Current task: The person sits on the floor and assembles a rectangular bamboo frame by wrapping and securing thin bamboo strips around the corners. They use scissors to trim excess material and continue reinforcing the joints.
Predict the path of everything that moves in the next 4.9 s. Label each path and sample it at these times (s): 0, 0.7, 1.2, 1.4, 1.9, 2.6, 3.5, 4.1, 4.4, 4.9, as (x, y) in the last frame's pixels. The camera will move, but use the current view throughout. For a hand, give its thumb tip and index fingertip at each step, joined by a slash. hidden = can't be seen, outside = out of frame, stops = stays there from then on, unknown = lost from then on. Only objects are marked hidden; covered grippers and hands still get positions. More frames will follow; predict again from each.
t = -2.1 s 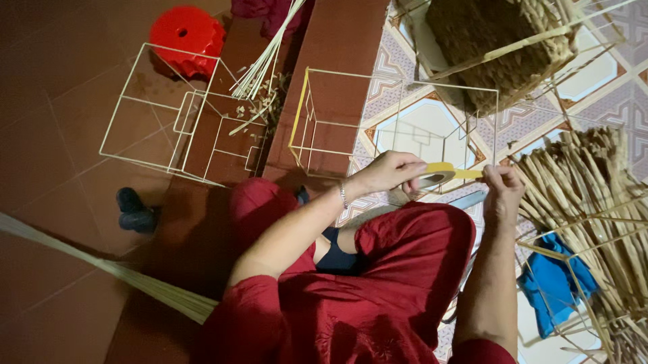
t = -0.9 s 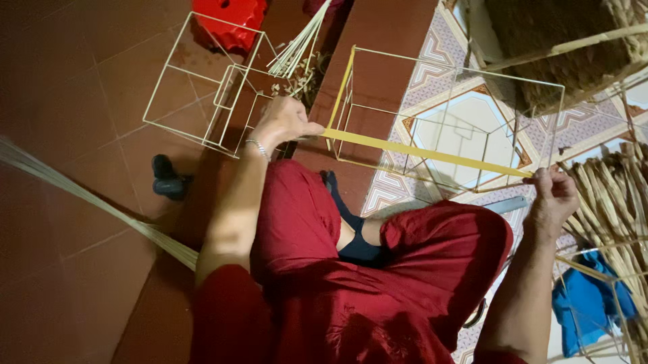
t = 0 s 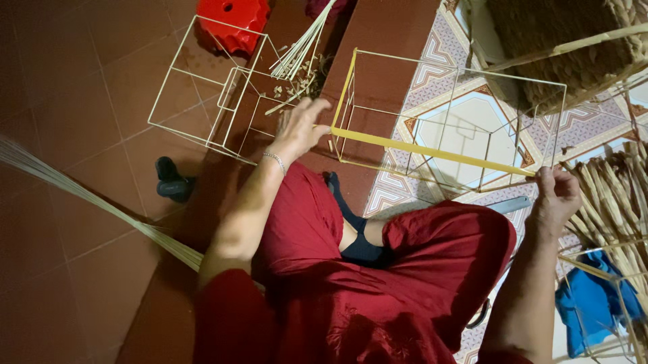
rectangular box frame with yellow taped edges: (448, 123) (435, 124) (429, 117) (436, 118) (464, 117) (460, 127) (477, 126) (472, 121) stops
large black-handled scissors: (479, 311) (479, 311) (479, 311) (479, 311) (479, 311) (479, 311) (479, 311) (479, 311) (479, 311) (489, 278)
wooden-handled knife: (508, 205) (508, 205) (508, 205) (508, 205) (508, 205) (508, 205) (508, 205) (524, 242) (543, 232) (551, 245)
left hand: (328, 129)/(327, 115) (334, 141)/(331, 137) (334, 140)/(331, 138) (344, 143)/(341, 141) (375, 160)/(371, 158) (378, 160)/(376, 158) (374, 156)/(374, 155) stops
right hand: (545, 169)/(549, 173) (455, 158)/(460, 150) (509, 152)/(509, 146) (542, 158)/(543, 157) (476, 157)/(477, 147) (553, 203)/(548, 201) (437, 209)/(438, 207) (475, 253)/(490, 256) (509, 240)/(518, 237) (466, 271)/(478, 276)

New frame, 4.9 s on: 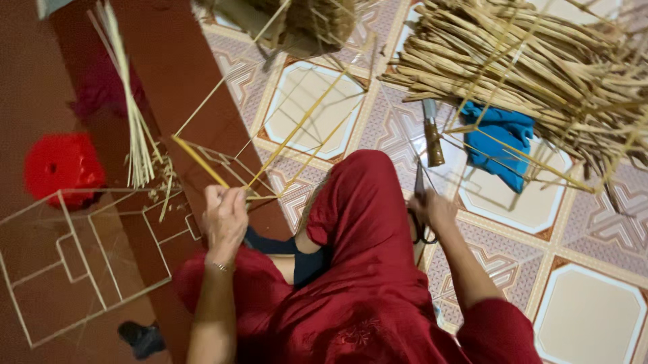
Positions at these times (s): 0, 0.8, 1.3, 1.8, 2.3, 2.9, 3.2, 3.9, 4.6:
rectangular box frame with yellow taped edges: (281, 111) (306, 89) (308, 92) (294, 94) (295, 92) (298, 87) (296, 94) (273, 117) (218, 119)
roll of yellow tape: hidden hidden hidden hidden hidden hidden hidden (242, 164) (229, 138)
large black-handled scissors: (420, 200) (431, 217) (337, 246) (265, 255) (275, 235) (352, 240) (450, 211) (441, 254) hidden
left hand: (241, 195)/(241, 192) (259, 189)/(242, 171) (262, 190)/(257, 190) (248, 194)/(252, 190) (252, 194)/(253, 193) (271, 207)/(268, 205) (281, 195)/(279, 194) (226, 109)/(227, 112) (207, 72)/(217, 75)
right hand: (411, 202)/(423, 197) (443, 199)/(448, 206) (399, 222)/(380, 209) (323, 232)/(312, 217) (306, 220)/(301, 207) (378, 230)/(384, 192) (451, 212)/(469, 198) (441, 210)/(447, 206) (323, 168)/(314, 173)

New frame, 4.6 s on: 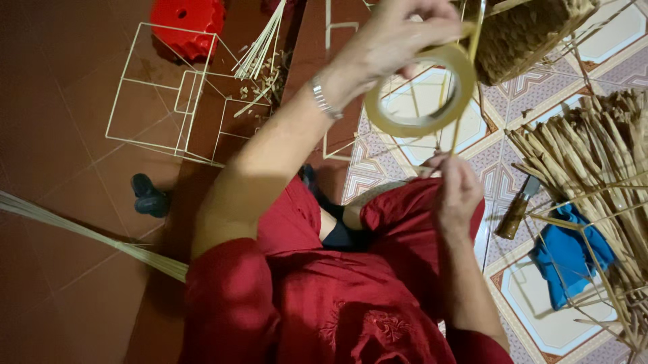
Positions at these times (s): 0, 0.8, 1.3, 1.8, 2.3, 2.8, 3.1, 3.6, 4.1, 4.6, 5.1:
rectangular box frame with yellow taped edges: (405, 71) (423, 59) (427, 57) (427, 57) (429, 53) (418, 57) (417, 58) (419, 56) (428, 57) stops
roll of yellow tape: (420, 89) (363, 182) (398, 173) (422, 186) (406, 151) (408, 147) (406, 144) (348, 142) hidden hidden hidden
left hand: (462, 27)/(456, 35) (373, 163)/(376, 161) (397, 173)/(408, 163) (400, 223)/(402, 196) (414, 164)/(414, 145) (417, 157)/(418, 138) (409, 145)/(417, 132) (366, 132)/(362, 127) (361, 117)/(329, 116) (357, 117)/(371, 111) (366, 126)/(361, 124)
right hand: (449, 164)/(434, 164) (509, 113)/(515, 86) (414, 174)/(419, 165) (459, 156)/(459, 158) (496, 113)/(502, 117) (493, 114)/(505, 109) (487, 114)/(507, 99) (489, 113)/(508, 110) (493, 121)/(509, 117) (490, 122)/(489, 114) (478, 122)/(488, 121)

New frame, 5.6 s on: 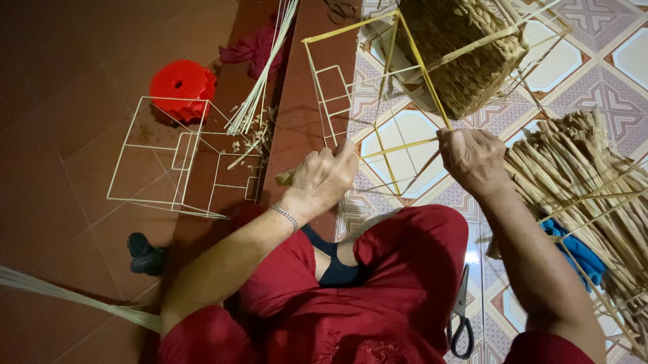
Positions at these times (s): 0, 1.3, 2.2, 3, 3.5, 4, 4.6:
rectangular box frame with yellow taped edges: (377, 106) (372, 110) (379, 114) (401, 120) stops
roll of yellow tape: (288, 178) (399, 178) (393, 165) (299, 142) (272, 131) (250, 123) (262, 151)
left hand: (341, 161)/(342, 158) (386, 215)/(381, 188) (401, 180)/(400, 163) (308, 121)/(305, 130) (305, 125)/(282, 121) (313, 127)/(318, 121) (323, 145)/(322, 147)
right hand: (446, 130)/(454, 143) (432, 153)/(426, 152) (448, 159)/(446, 164) (468, 161)/(467, 169) (472, 161)/(470, 168) (475, 158)/(474, 165) (477, 144)/(486, 143)

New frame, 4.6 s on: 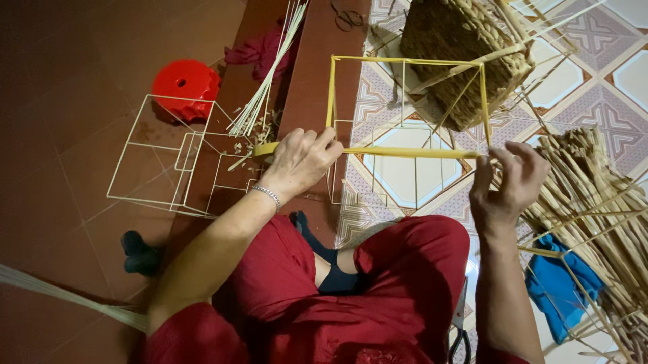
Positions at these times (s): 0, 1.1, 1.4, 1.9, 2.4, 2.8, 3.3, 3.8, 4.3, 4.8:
roll of yellow tape: (266, 153) (275, 152) (275, 155) (275, 155) (274, 154) (275, 157) (273, 159) (272, 159) (275, 161) (279, 169)
left hand: (327, 148)/(327, 151) (342, 156)/(345, 151) (345, 159)/(344, 155) (349, 160)/(339, 155) (346, 158)/(339, 156) (348, 158)/(338, 155) (347, 159)/(338, 156) (346, 157)/(335, 154) (342, 157)/(340, 153) (345, 161)/(340, 158)
right hand: (482, 153)/(491, 152) (428, 161)/(432, 138) (387, 150)/(394, 146) (419, 151)/(429, 144) (418, 153)/(429, 144) (428, 149)/(453, 141) (435, 150)/(462, 152) (480, 146)/(486, 152) (483, 143)/(487, 150) (423, 146)/(418, 138)

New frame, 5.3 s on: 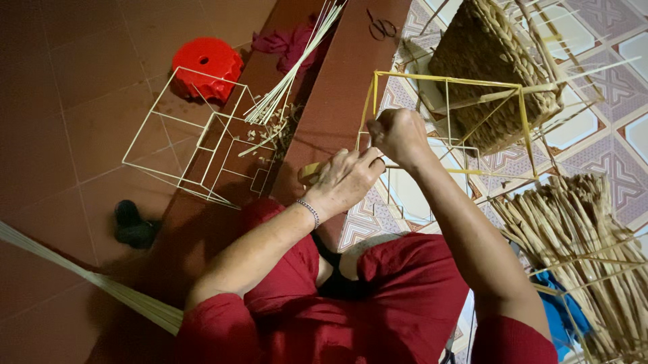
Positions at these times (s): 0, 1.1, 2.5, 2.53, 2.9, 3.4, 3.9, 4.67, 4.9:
rectangular box frame with yellow taped edges: (448, 140) (442, 139) (444, 136) (443, 136) (446, 134) (460, 133) (394, 162) (391, 177) (396, 178)
roll of yellow tape: (312, 173) (313, 176) (337, 186) (338, 187) (345, 192) (367, 178) (411, 199) (360, 206) (329, 199)
left hand: (368, 170)/(372, 170) (362, 167)/(369, 168) (331, 205)/(330, 190) (327, 202)/(329, 191) (327, 195)/(334, 195) (348, 171)/(352, 187) (400, 192)/(407, 199) (362, 197)/(354, 205) (324, 185)/(321, 194)
right hand: (372, 121)/(380, 130) (370, 94)/(372, 106) (383, 169)/(385, 169) (381, 170)/(384, 169) (382, 168)/(383, 170) (454, 132)/(451, 136) (502, 198)/(492, 199) (477, 225)/(476, 225) (482, 224)/(483, 224)

